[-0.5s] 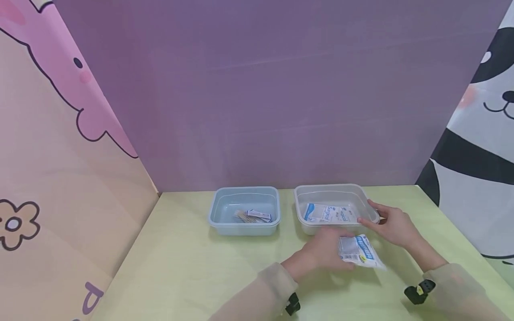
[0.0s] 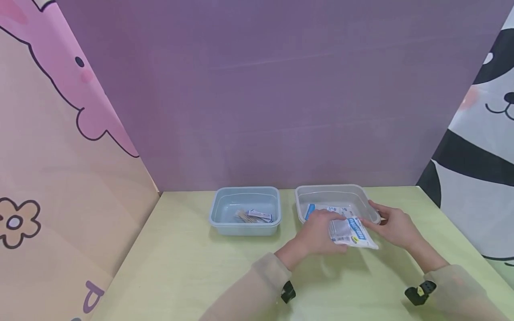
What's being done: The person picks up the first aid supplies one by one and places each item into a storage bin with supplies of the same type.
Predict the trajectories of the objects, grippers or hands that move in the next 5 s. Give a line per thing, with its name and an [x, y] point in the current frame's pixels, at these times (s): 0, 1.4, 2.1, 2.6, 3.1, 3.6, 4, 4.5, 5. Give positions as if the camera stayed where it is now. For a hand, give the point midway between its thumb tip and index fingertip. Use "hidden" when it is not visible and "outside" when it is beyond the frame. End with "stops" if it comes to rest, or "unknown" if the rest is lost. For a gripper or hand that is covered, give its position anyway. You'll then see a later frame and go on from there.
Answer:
white and blue gauze packet: [351, 233] [342, 209] [339, 206] [340, 206] [340, 207] [338, 211] stops
left hand: [352, 230] [344, 210] [342, 207] [343, 207] [343, 207] [345, 208] [340, 202] [322, 197] [308, 196]

